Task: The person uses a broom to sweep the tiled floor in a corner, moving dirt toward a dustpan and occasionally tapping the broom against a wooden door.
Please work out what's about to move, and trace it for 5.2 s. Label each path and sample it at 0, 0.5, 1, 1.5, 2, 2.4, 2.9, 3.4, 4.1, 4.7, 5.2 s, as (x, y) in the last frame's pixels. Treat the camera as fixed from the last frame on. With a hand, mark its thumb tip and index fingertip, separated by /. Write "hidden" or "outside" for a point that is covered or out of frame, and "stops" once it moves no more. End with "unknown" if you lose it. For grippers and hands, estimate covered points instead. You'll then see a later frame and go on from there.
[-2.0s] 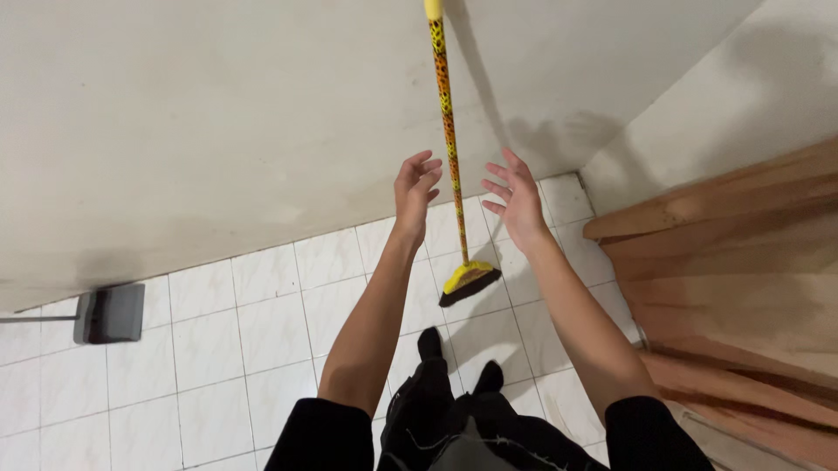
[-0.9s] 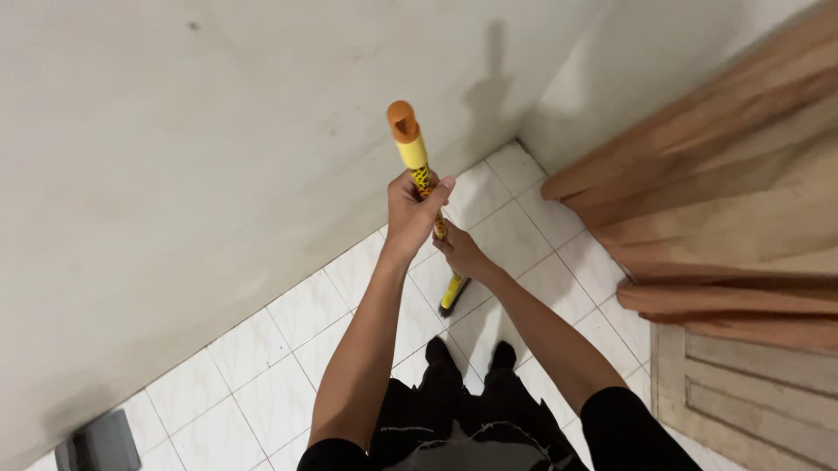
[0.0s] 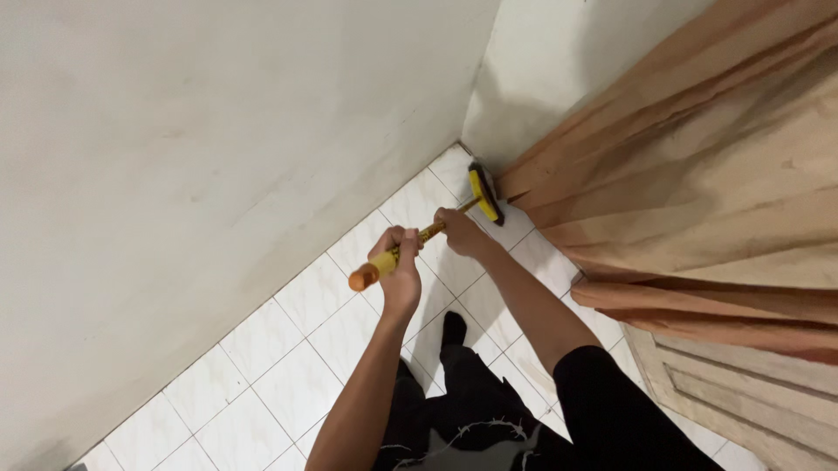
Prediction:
yellow broom with patterned handle: (432, 230) (403, 229) (416, 192) (347, 217) (385, 206) (326, 215) (377, 213) (392, 245) (456, 254) (434, 263) (454, 266)
left hand: (412, 229)/(413, 251) (378, 221)/(380, 238) (388, 194)/(386, 209) (310, 221)/(299, 236) (356, 222)/(342, 233) (286, 212)/(273, 227) (323, 217)/(317, 228) (366, 250)/(357, 266) (435, 271)/(432, 288) (371, 315)/(396, 311) (437, 285)/(440, 307)
right hand: (446, 229)/(439, 226) (419, 237)/(409, 234) (435, 198)/(426, 188) (366, 218)/(365, 209) (412, 208)/(405, 199) (347, 221)/(348, 215) (405, 214)/(403, 208) (404, 246)/(403, 239) (464, 250)/(458, 235) (442, 253)/(439, 248) (460, 257)/(453, 250)

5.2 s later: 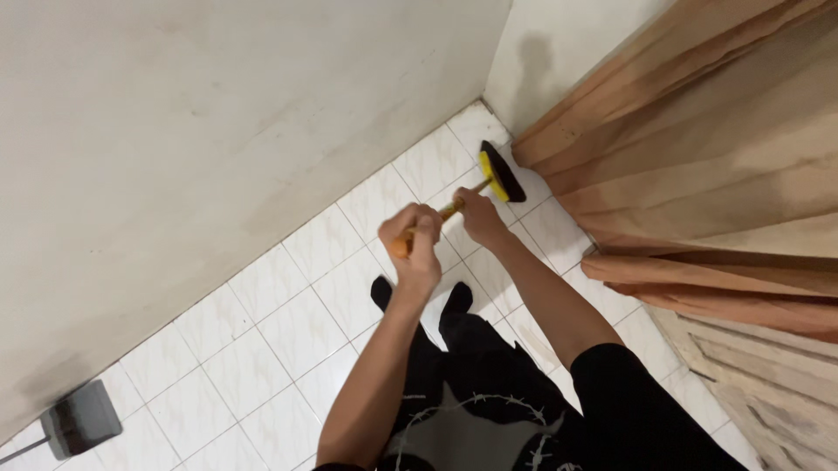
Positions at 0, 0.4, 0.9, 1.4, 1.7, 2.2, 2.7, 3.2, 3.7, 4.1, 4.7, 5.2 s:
yellow broom with patterned handle: (452, 209) (423, 196) (446, 207) (427, 196) (466, 210) (405, 236) (405, 246) (436, 248) (362, 269) (426, 250) (430, 272) (495, 255)
left hand: (427, 214)/(429, 240) (359, 201)/(364, 225) (416, 215)/(419, 234) (361, 192)/(361, 227) (437, 219)/(434, 242) (379, 238)/(371, 268) (289, 312)/(340, 302) (380, 285)/(396, 301) (258, 317)/(284, 333) (311, 292)/(350, 308) (362, 315)/(393, 332) (407, 310)/(432, 322)
right hand: (462, 208)/(455, 200) (432, 199)/(432, 194) (457, 205)/(455, 198) (439, 198)/(438, 193) (478, 207)/(476, 204) (413, 235)/(412, 233) (431, 230)/(426, 227) (457, 234)/(447, 221) (383, 256)/(382, 246) (450, 236)/(445, 232) (435, 261)/(431, 255) (500, 244)/(494, 238)

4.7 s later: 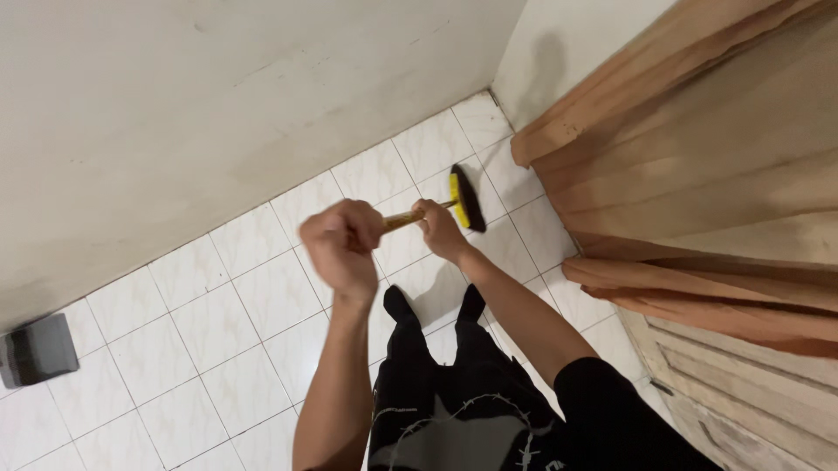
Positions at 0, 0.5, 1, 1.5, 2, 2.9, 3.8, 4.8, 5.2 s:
yellow broom with patterned handle: (409, 217) (475, 211) (467, 219) (441, 221) (487, 214) (469, 214) (475, 218) (414, 274) (469, 276)
left hand: (331, 219)/(360, 247) (378, 229)/(401, 249) (406, 226)/(422, 249) (352, 231)/(382, 259) (439, 204)/(465, 227) (392, 213)/(424, 236) (408, 236)/(441, 260) (279, 332)/(332, 346) (382, 292)/(410, 318)
right hand: (417, 221)/(414, 214) (483, 213)/(479, 207) (471, 220)/(472, 217) (444, 217)/(444, 212) (493, 212)/(495, 212) (475, 210)/(477, 208) (465, 218)/(467, 214) (424, 260)/(423, 260) (486, 265)/(483, 265)

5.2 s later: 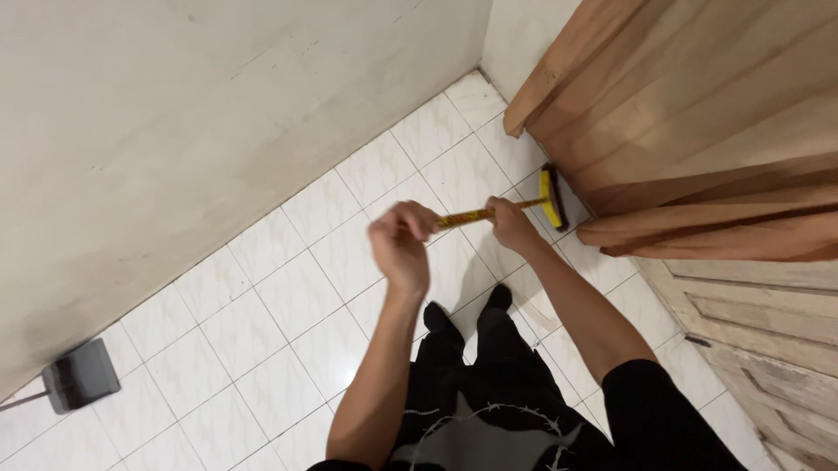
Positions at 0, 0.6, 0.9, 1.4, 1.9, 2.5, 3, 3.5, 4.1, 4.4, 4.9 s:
yellow broom with patterned handle: (473, 216) (401, 235) (422, 228) (487, 246) (448, 251) (514, 263) (456, 276) (506, 240) (385, 282) (439, 240) (425, 255)
left hand: (384, 214)/(415, 240) (294, 234)/(329, 263) (252, 235)/(305, 256) (427, 251)/(448, 275) (370, 305)/(412, 313) (454, 272)/(481, 291) (359, 354)/(412, 364) (447, 275)/(468, 286) (226, 368)/(292, 371) (317, 297)/(357, 305) (355, 295)/(385, 306)
right hand: (492, 217)/(489, 217) (415, 237)/(415, 233) (436, 230)/(437, 231) (493, 241)/(494, 241) (446, 243)/(447, 239) (510, 257)/(514, 258) (445, 264)/(445, 262) (516, 236)/(507, 229) (405, 268)/(398, 269) (464, 230)/(456, 227) (446, 246)/(434, 247)

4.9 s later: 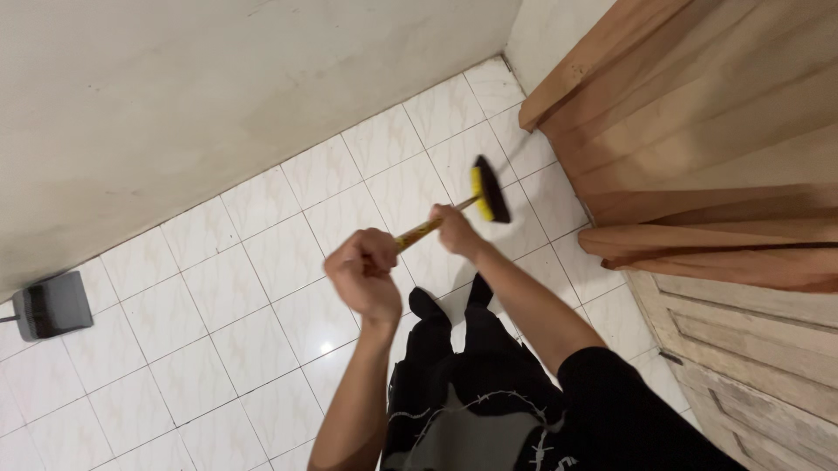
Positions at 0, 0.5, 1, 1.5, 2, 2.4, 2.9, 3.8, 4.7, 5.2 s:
yellow broom with patterned handle: (424, 229) (401, 206) (480, 180) (397, 173) (452, 165) (377, 188) (333, 150) (303, 143) (425, 91) (378, 43)
left hand: (351, 253)/(380, 270) (230, 247)/(288, 260) (423, 168)/(449, 197) (288, 158)/(347, 190) (361, 165)/(399, 182) (277, 180)/(309, 203) (135, 145)/(199, 171) (132, 105)/(191, 140) (359, 62)/(385, 86) outside/(298, 1)
right hand: (444, 226)/(432, 225) (421, 204)/(417, 204) (493, 184)/(482, 176) (404, 186)/(403, 189) (475, 171)/(466, 170) (409, 196)/(399, 198) (368, 162)/(371, 164) (342, 165)/(343, 161) (442, 114)/(434, 100) (393, 90)/(389, 89)

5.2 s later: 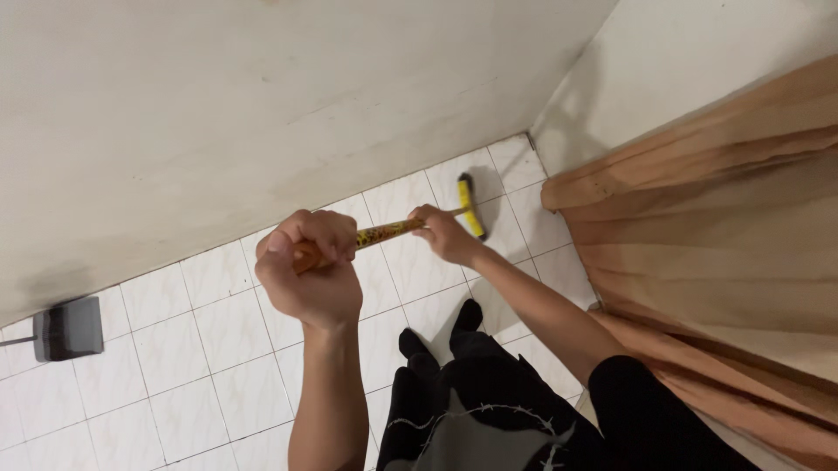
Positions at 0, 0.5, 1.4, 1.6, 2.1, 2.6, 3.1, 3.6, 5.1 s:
yellow broom with patterned handle: (401, 228) (492, 194) (351, 209) (388, 194) (372, 203) (360, 188) (399, 195) (336, 183) (505, 308)
left hand: (285, 238)/(326, 264) (449, 211)/(468, 225) (197, 229)/(245, 250) (255, 208)/(299, 229) (277, 209)/(309, 233) (219, 192)/(274, 216) (305, 191)/(346, 219) (172, 166)/(213, 197) (461, 330)/(467, 349)
right hand: (412, 230)/(409, 227) (499, 192)/(496, 189) (383, 210)/(378, 206) (422, 194)/(416, 193) (404, 206)/(397, 202) (400, 192)/(392, 190) (431, 200)/(424, 195) (372, 193)/(370, 191) (516, 296)/(514, 296)

